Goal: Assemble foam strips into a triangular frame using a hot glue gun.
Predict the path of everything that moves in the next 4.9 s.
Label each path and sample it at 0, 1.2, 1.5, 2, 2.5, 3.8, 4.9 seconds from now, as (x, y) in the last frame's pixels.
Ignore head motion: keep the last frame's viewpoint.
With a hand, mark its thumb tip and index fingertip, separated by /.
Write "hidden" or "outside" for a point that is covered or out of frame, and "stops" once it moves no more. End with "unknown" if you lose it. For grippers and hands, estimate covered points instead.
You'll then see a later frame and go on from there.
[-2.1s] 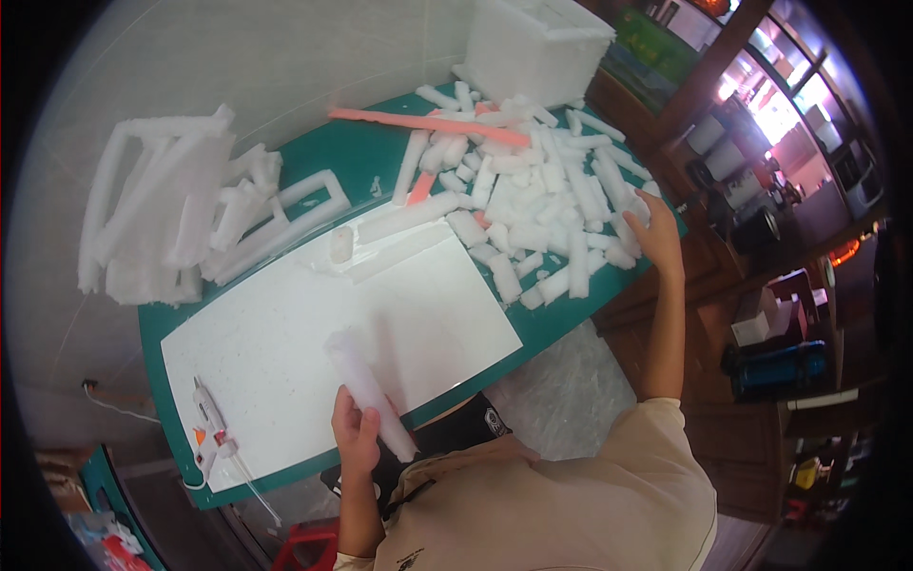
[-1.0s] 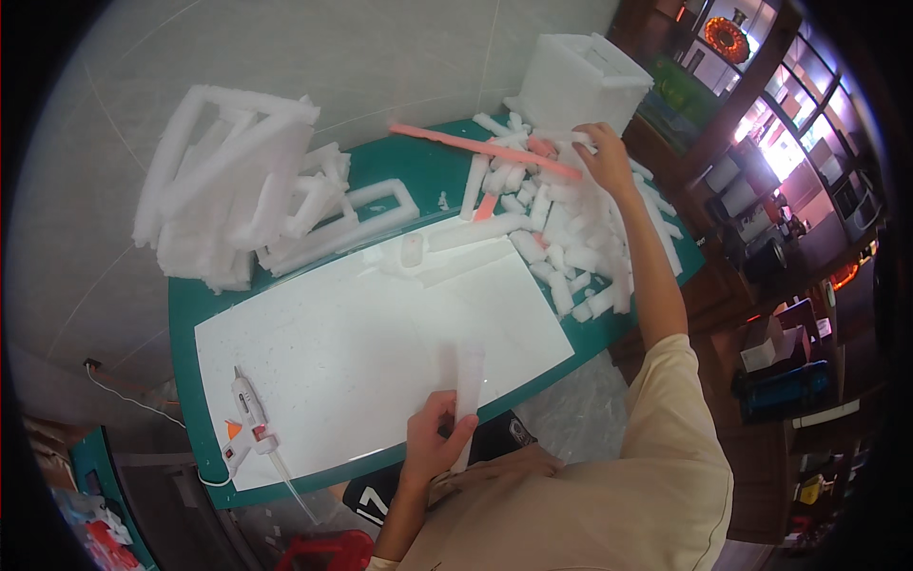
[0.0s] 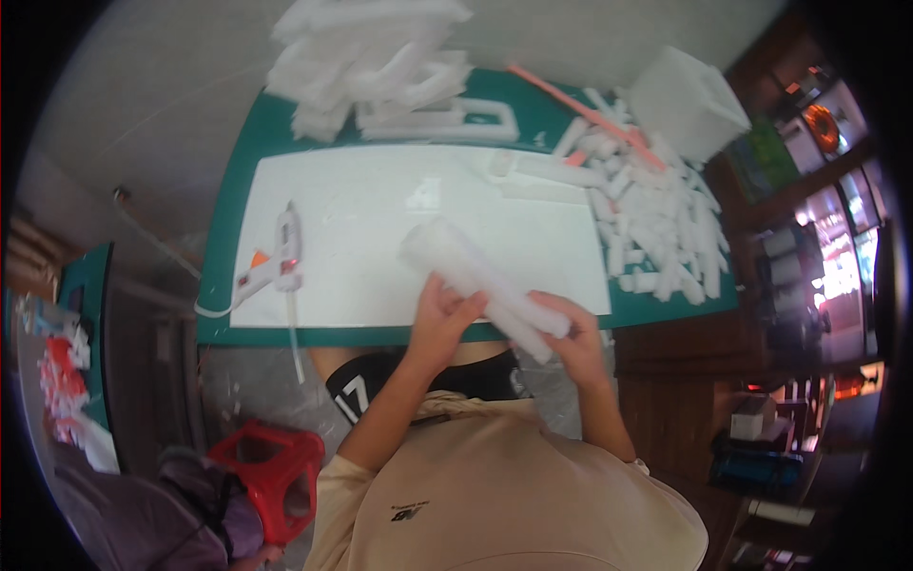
long white foam strip: (474, 303) (464, 304) (468, 303) (476, 306) (476, 307) (487, 281) (475, 294)
long white foam strip: (496, 283) (481, 287) (531, 251) (678, 188) hidden hidden hidden
long white foam strip: hidden hidden hidden hidden (698, 158) (505, 266) (492, 291)
left hand: (483, 299)/(468, 263) (486, 319)/(460, 272) (485, 321)/(463, 271) (492, 327)/(477, 272) (491, 323)/(478, 271) (496, 286)/(488, 249) (483, 305)/(472, 264)
right hand: (538, 335)/(530, 296) (516, 342)/(505, 304) (568, 305)/(566, 273) (687, 186)/(690, 166) (700, 190)/(702, 172) (534, 337)/(524, 324) (680, 221)/(693, 210)

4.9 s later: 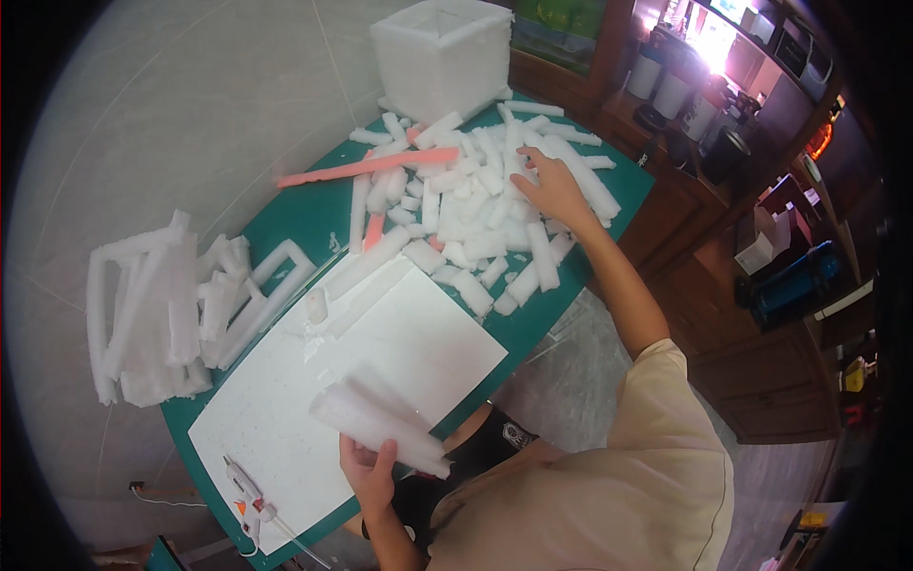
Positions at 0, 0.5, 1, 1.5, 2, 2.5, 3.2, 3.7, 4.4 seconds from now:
long white foam strip: (379, 435) (382, 437) (384, 438) (386, 437) (385, 437) (358, 442) (363, 445) (339, 423) (336, 434)
long white foam strip: (391, 421) (393, 423) (394, 424) (395, 424) (395, 423) (361, 427) (366, 430) (334, 405) (333, 420)
small white foam piece: hidden hidden hidden hidden hidden hidden (561, 199) (476, 352) (412, 429)
left hand: (390, 441)/(360, 411) (396, 443)/(365, 411) (400, 446)/(369, 410) (405, 448)/(374, 413) (406, 447)/(375, 413) (361, 448)/(327, 421) (368, 452)/(336, 422) (332, 431)/(303, 408) (332, 441)/(304, 412)
right hand: (520, 178)/(525, 153) (530, 186)/(531, 160) (518, 169)/(514, 151) (514, 174)/(509, 162) (516, 217)/(506, 200) (546, 192)/(549, 151) (559, 210)/(555, 175) (486, 334)/(472, 327) (426, 436)/(406, 409)

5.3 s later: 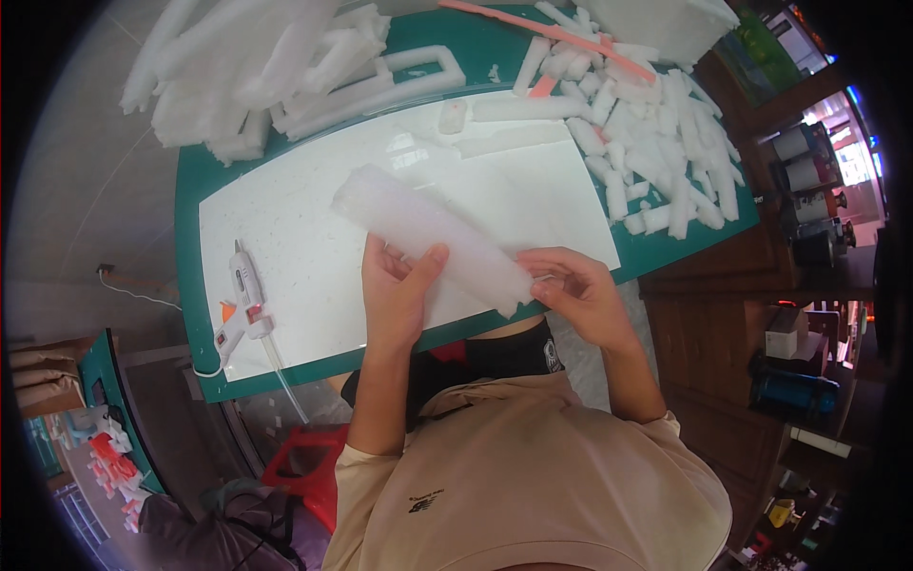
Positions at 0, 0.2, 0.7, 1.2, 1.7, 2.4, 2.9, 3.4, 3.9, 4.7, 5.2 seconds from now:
long white foam strip: (427, 247) (423, 249) (435, 256) (441, 262) (448, 264) (448, 252) (483, 178) (457, 165) (393, 177) (375, 186) (373, 189)
long white foam strip: (438, 228) (434, 232) (444, 239) (451, 247) (459, 249) (458, 237) (495, 169) (469, 161) (402, 172) (385, 180) (383, 183)
small white foam piece: (529, 280) (523, 280) (521, 301) hidden hidden hidden hidden hidden hidden hidden hidden
hot glue gun: (247, 294) (247, 294) (247, 294) (247, 294) (247, 294) (247, 294) (247, 294) (244, 304) (334, 340) stops
left hand: (440, 250)/(407, 208) (438, 249)/(405, 210) (439, 256)/(412, 213) (447, 262)/(426, 216) (450, 262)/(433, 217) (448, 263)/(443, 215) (232, 339)/(219, 306) (237, 341)/(231, 307) (322, 375)/(323, 334) (328, 372)/(325, 348) (322, 377)/(318, 361)
right hand: (533, 288)/(522, 257) (528, 290)/(516, 259) (530, 310)/(520, 285) (540, 324)/(497, 266) (542, 331)/(493, 276) (521, 355)/(490, 288) (510, 293)/(503, 234) (479, 276)/(472, 219) (427, 296)/(414, 238) (413, 308)/(396, 254) (413, 311)/(395, 257)

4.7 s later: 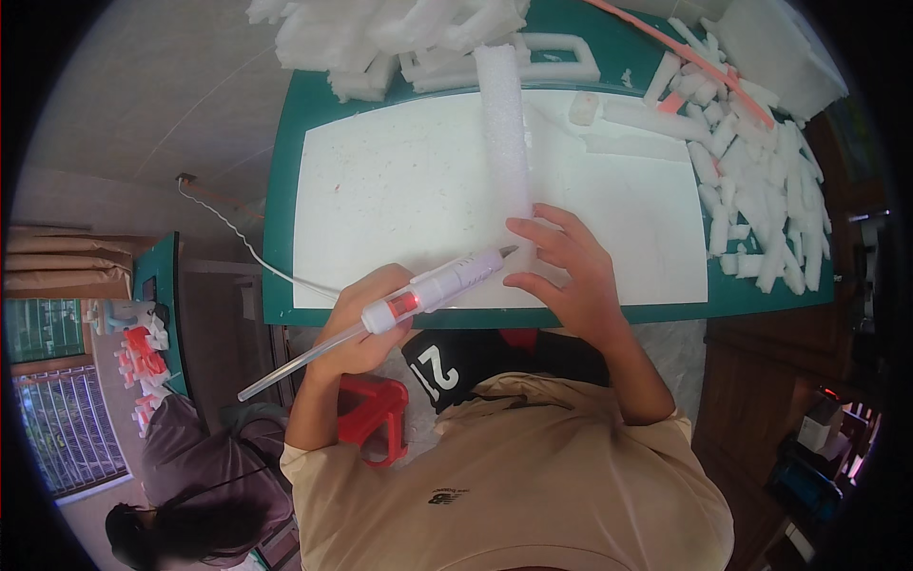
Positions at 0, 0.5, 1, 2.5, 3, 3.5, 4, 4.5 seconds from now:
long white foam strip: (505, 154) (502, 156) (506, 156) (510, 156) (518, 157) (523, 165) (555, 164) (655, 165)
long white foam strip: (516, 151) (514, 153) (518, 153) (521, 153) (529, 154) (534, 163) (567, 162) (665, 167)
hot glue gun: (431, 290) (427, 293) (426, 294) (424, 291) (426, 290) (410, 293) (329, 251) (338, 225)
left hand: (408, 323)/(412, 299) (401, 326)/(402, 310) (400, 325)/(399, 312) (402, 323)/(401, 311) (402, 323)/(402, 308) (391, 325)/(402, 298) (331, 291)/(331, 255) (322, 264)/(317, 230)
right hand: (512, 283)/(512, 226) (511, 286)/(510, 229) (515, 288)/(515, 230) (518, 286)/(520, 227) (522, 285)/(525, 227) (526, 286)/(530, 227) (548, 282)/(559, 221) (628, 274)/(646, 210)

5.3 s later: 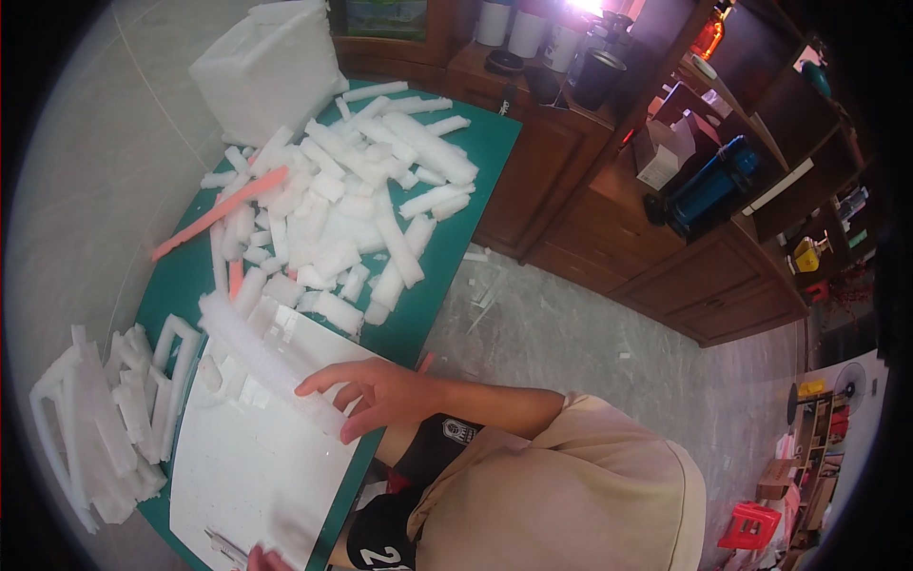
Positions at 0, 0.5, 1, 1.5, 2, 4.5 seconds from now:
long white foam strip: (271, 365) (294, 419) (289, 442) (281, 449) (277, 450) hidden
long white foam strip: (280, 357) (295, 404) (287, 427) (278, 434) (275, 436) hidden
left hand: (270, 556)/(247, 548) (311, 464)/(298, 405) (331, 459)/(311, 428) (317, 455)/(299, 428) (306, 457)/(293, 433) (306, 478)/(293, 465)
right hand: (345, 443)/(299, 389) (409, 445)/(340, 410) (404, 469)/(341, 435) (376, 460)/(325, 431) (357, 458)/(316, 432) (329, 470)/(321, 456)

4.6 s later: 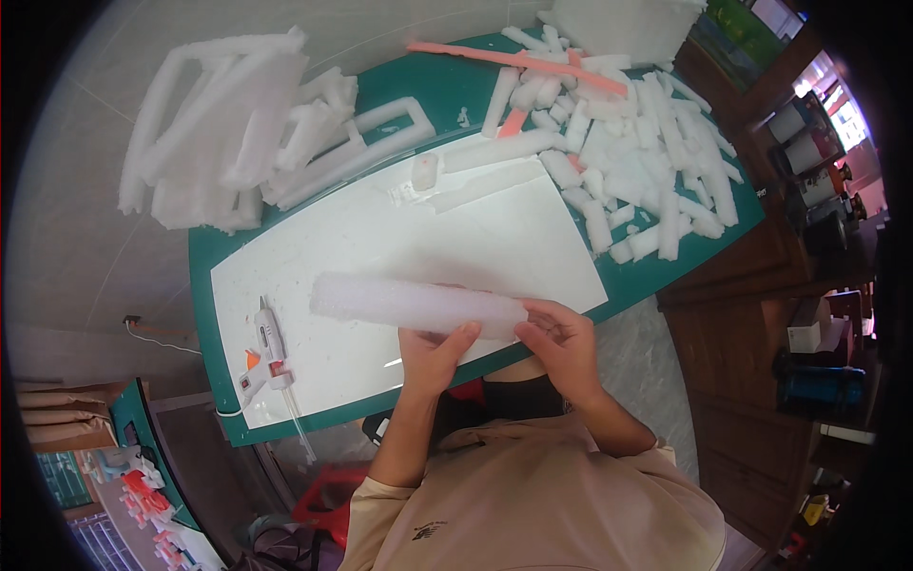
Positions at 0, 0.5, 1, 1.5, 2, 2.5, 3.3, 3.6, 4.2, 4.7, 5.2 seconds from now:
long white foam strip: (418, 307) (416, 331) (437, 332) (460, 326) (497, 320) (543, 311) (643, 252) (688, 240) (749, 219) (795, 162) (825, 141)
long white foam strip: (421, 295) (415, 320) (436, 320) (459, 313) (495, 305) (541, 293) (639, 231) (683, 217) (742, 196) (784, 137) (812, 113)
left hand: (483, 317)/(466, 281) (480, 342)/(460, 308) (508, 341)/(490, 304) (541, 338)/(518, 296) (582, 326)/(569, 284) (639, 313)/(624, 267) (731, 273)/(687, 215) (754, 269)/(726, 204) (796, 251)/(772, 187) (826, 204)/(762, 145) (854, 176)/(783, 119)
right hand: (524, 325)/(521, 297) (524, 334)/(515, 303) (553, 330)/(542, 297) (582, 325)/(569, 288) (619, 315)/(605, 274) (663, 299)/(648, 257) (744, 262)/(722, 214) (775, 256)/(752, 204) (802, 243)/(788, 194) (844, 211)/(818, 147) (865, 192)/(840, 142)

